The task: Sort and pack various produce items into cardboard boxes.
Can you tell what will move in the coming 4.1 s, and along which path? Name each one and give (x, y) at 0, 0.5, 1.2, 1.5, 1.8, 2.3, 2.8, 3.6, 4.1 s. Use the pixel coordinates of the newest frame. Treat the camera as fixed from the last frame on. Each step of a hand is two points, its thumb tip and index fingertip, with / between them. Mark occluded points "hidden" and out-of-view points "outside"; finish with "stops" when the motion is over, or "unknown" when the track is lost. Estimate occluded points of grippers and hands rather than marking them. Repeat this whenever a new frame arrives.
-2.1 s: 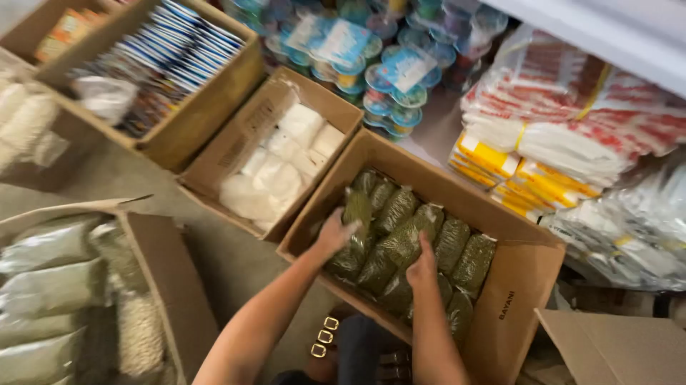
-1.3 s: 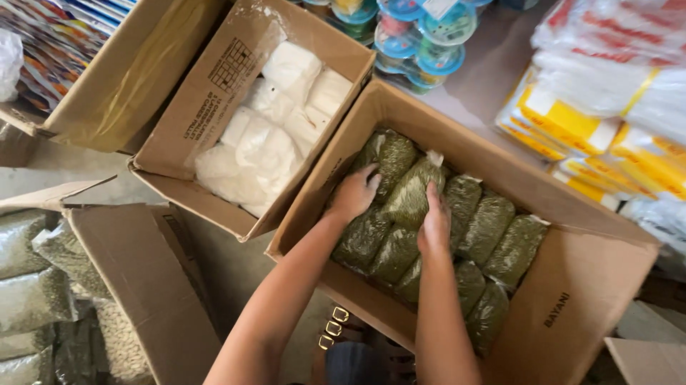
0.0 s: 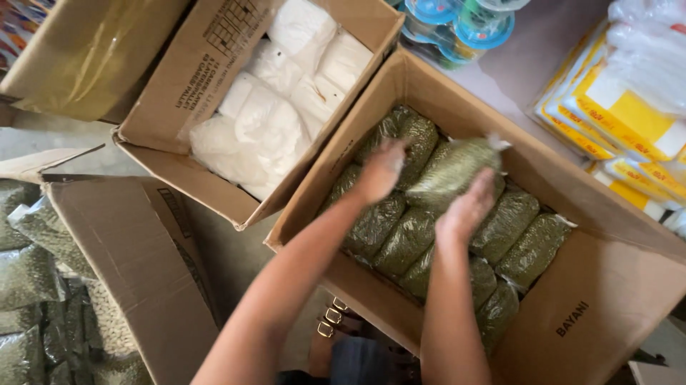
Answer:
bag of green mung beans: (401, 139) (386, 124) (384, 124) (380, 134) stops
bag of green mung beans: (452, 171) (415, 149) (411, 151) stops
bag of green mung beans: hidden hidden hidden hidden hidden hidden outside outside (318, 371)
left hand: (403, 149)/(411, 135) (397, 153)/(399, 119) (390, 153)/(400, 117) (387, 161)/(405, 127) (406, 175)/(419, 144) (249, 331)/(251, 304) outside outside/(35, 382) outside/(193, 381)
right hand: (492, 171)/(485, 163) (402, 151)/(405, 123) (413, 142)/(429, 140) (427, 148)/(441, 147) (416, 168)/(440, 148) (419, 211)/(422, 182) outside/(316, 341) outside/(284, 362) (320, 363)/(334, 313)

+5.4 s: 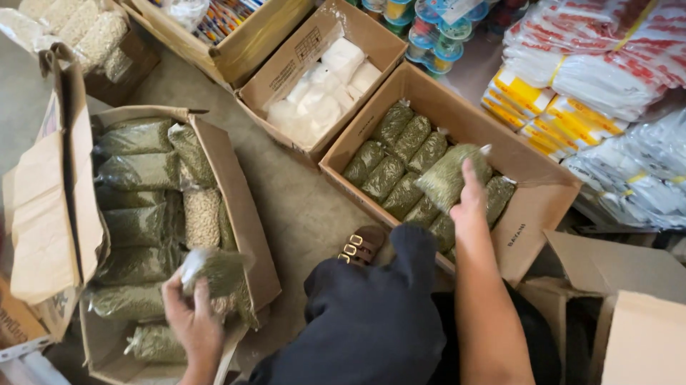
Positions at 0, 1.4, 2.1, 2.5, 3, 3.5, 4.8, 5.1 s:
bag of green mung beans: (452, 176) (439, 148) (439, 138) stops
bag of green mung beans: (214, 273) (412, 124) stops
bag of green mung beans: hidden hidden (158, 283) (158, 283) (158, 280) (328, 229) (526, 190) (524, 183)
bag of green mung beans: hidden hidden hidden hidden hidden (128, 314) (447, 177) (499, 153)
left hand: (199, 281)/(193, 276) (434, 116)/(428, 90) (271, 234)/(270, 220) (170, 287)/(155, 294) (170, 279)/(167, 288) (326, 247)/(323, 235) (431, 194)/(421, 186) (486, 160)/(473, 150)
right hand: (472, 159)/(462, 161) (424, 126)/(442, 111) (460, 108)/(456, 102) (448, 160)/(441, 154) (394, 170)/(384, 165) (358, 219)/(341, 211) (530, 183)/(539, 185) (525, 187)/(532, 190)

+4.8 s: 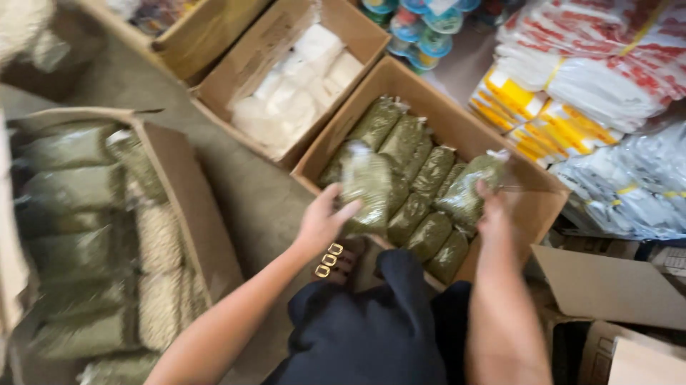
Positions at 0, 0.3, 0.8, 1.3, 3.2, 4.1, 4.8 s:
bag of green mung beans: (472, 190) (470, 183) (466, 166) (451, 157) stops
bag of green mung beans: (370, 188) (443, 152) (444, 149) (425, 136) stops
bag of green mung beans: hidden hidden hidden hidden (114, 243) (343, 164) (525, 174)
bag of green mung beans: hidden hidden hidden hidden hidden (222, 283) (101, 244)
left hand: (360, 203)/(352, 192) (434, 156)/(422, 144) (440, 151)/(444, 128) (433, 152)/(436, 115) (147, 284)/(106, 244) (241, 294)/(205, 290) (100, 252)/(53, 249)
right hand: (478, 181)/(489, 182) (476, 183)/(485, 185) (467, 165)/(492, 156) (474, 159)/(482, 148) (201, 189)/(250, 111) (396, 142)/(376, 119) (556, 149)/(537, 146)

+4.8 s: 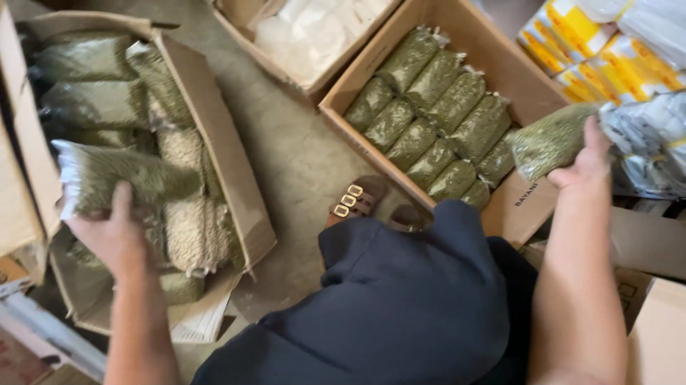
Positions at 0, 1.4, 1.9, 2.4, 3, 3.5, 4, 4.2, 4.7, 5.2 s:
bag of green mung beans: (555, 140) (534, 169) (529, 166) (508, 170) (503, 171) (511, 157) (511, 157) (511, 157) hidden hidden
bag of green mung beans: (126, 180) (451, 129) (491, 137) (490, 141) (484, 144) (484, 144) (484, 144) (484, 144) hidden hidden
bag of green mung beans: hidden hidden hidden hidden hidden hidden (98, 245) (98, 245) (218, 187) (469, 108)
left hand: (126, 187)/(80, 182) (448, 129)/(433, 109) (493, 157)/(510, 139) (484, 153)/(505, 126) (473, 148)/(491, 117) (382, 152)/(390, 130) (178, 223)/(149, 217) (135, 223)/(103, 244) (230, 191)/(238, 187) (175, 203)/(141, 207)
right hand: (595, 114)/(574, 110) (563, 142)/(568, 149) (553, 140)/(571, 143) (533, 146)/(544, 143) (496, 149)/(527, 139) (504, 115)/(523, 103) unknown

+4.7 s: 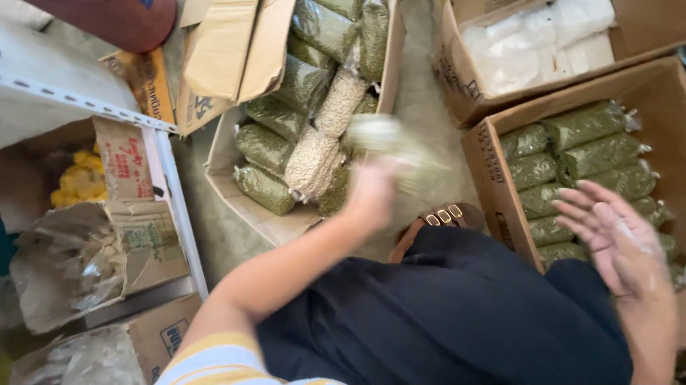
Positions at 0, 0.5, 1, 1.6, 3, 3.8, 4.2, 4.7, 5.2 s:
bag of green mung beans: (391, 152) outside outside outside (603, 177) stops
bag of green mung beans: (264, 148) (264, 148) (258, 150) (304, 163) (594, 140) (583, 141) stops
bag of green mung beans: hidden hidden hidden hidden hidden (283, 191) (283, 198) (311, 215) (538, 214)
left hand: (393, 161)/(398, 162) (330, 144)/(302, 133) (260, 149)/(245, 171) (307, 172)/(286, 167) (602, 164)/(630, 144) (285, 191)/(269, 167) (270, 188)/(273, 172) (310, 220)/(313, 208) (422, 165)/(429, 143)
right hand: (601, 204)/(584, 184) outside outside outside (610, 169)/(654, 165) (670, 221)/(650, 203) (642, 224)/(630, 209) (562, 230)/(563, 208) (532, 242)/(544, 214)

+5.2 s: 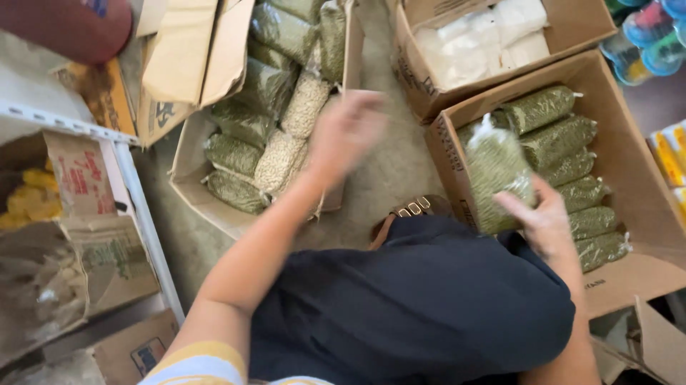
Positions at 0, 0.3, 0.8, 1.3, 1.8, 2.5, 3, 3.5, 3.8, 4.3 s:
bag of green mung beans: (499, 176) (621, 167) (648, 215) (554, 217) (580, 232) (590, 220) (583, 208) stops
bag of green mung beans: (307, 190) (304, 192) (296, 188) (373, 141) (590, 182) (577, 190) (569, 180) stops
left hand: (378, 129)/(382, 104) (312, 174)/(318, 162) (308, 192)/(306, 177) (396, 161)/(416, 123) (578, 191)/(610, 191) (580, 207)/(608, 187) (578, 173)/(607, 151) (570, 201)/(604, 181) (510, 170)/(533, 143) (270, 161)/(258, 153)
right hand: (496, 203)/(505, 176) (609, 183)/(603, 152) outside/(684, 190) (581, 209)/(565, 225) (629, 224)/(610, 248) (597, 197)/(634, 198) (608, 203)/(644, 207) (594, 200)/(631, 193) (660, 225)/(660, 221) (664, 204)/(647, 190)

